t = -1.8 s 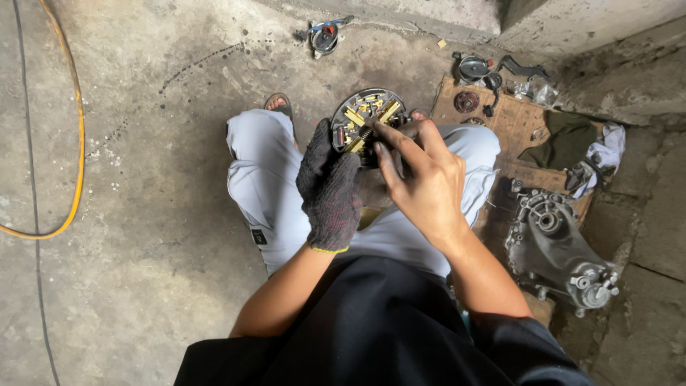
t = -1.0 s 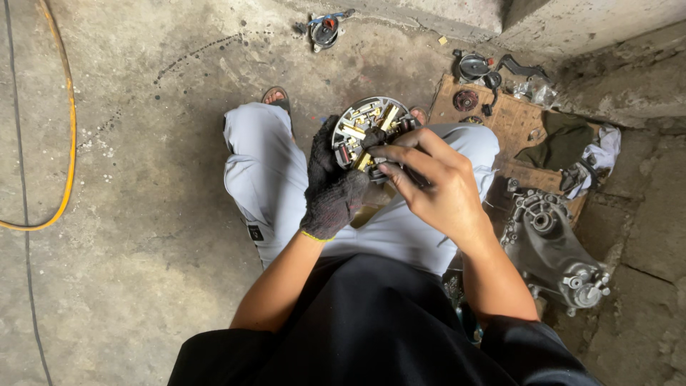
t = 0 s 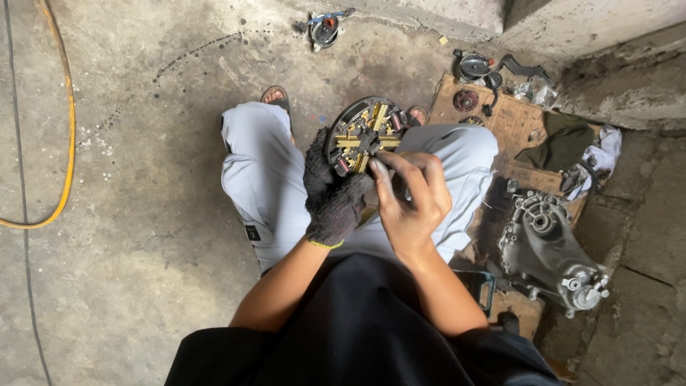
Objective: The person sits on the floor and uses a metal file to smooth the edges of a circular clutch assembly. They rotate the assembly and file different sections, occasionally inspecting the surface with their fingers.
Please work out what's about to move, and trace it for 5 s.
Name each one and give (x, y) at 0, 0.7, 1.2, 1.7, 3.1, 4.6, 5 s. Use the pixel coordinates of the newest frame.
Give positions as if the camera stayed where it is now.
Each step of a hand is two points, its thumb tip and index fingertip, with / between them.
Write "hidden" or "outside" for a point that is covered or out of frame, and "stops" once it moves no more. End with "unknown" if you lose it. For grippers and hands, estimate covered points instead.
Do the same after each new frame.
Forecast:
round clutch assembly with brass parts: (369, 138) (379, 142) (384, 143) (385, 153) (376, 171) (375, 175) (376, 177)
left hand: (365, 179)/(349, 149) (364, 179)/(361, 140) (367, 177)/(355, 129) (372, 185)/(362, 139) (358, 187)/(354, 153) (351, 191)/(349, 158) (353, 187)/(356, 156)
right hand: (376, 165)/(389, 157) (393, 159)/(393, 146) (395, 167)/(394, 153) (393, 176)/(393, 158) (377, 185)/(376, 173) (373, 185)/(372, 178) (373, 184)/(372, 171)

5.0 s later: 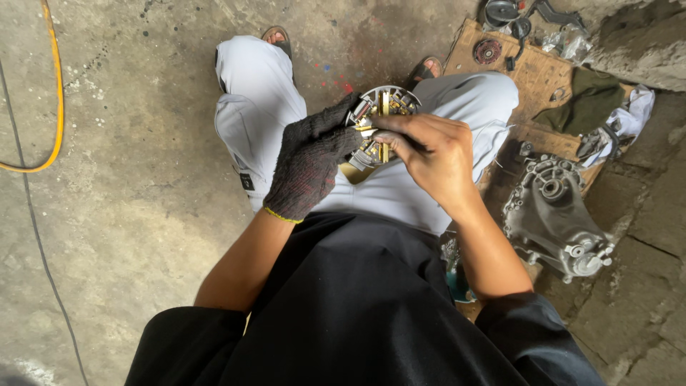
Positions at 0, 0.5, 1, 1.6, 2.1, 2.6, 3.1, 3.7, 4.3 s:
round clutch assembly with brass parts: (383, 125) (375, 116) (370, 110) (370, 109) (368, 109) (369, 108) (371, 111) (372, 106) (375, 113)
left hand: (356, 136)/(361, 101) (351, 134)/(345, 99) (345, 129)/(339, 92) (346, 128)/(337, 91) (344, 130)/(334, 92) (343, 130)/(339, 94) (344, 130)/(342, 93) stops

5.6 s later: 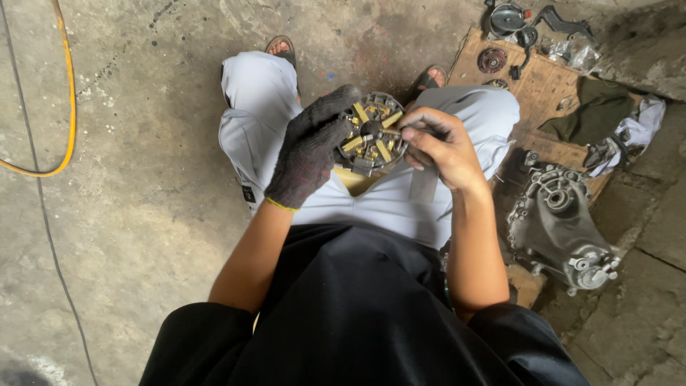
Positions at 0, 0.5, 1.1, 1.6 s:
round clutch assembly with brass parts: (371, 132) (367, 136) (368, 146) (364, 144)
small thin ridged metal file: (394, 133) (419, 105) (420, 118) hidden
right hand: (404, 136)/(401, 134) (426, 115)/(439, 108) (428, 112)/(442, 106) (401, 94)/(410, 84)

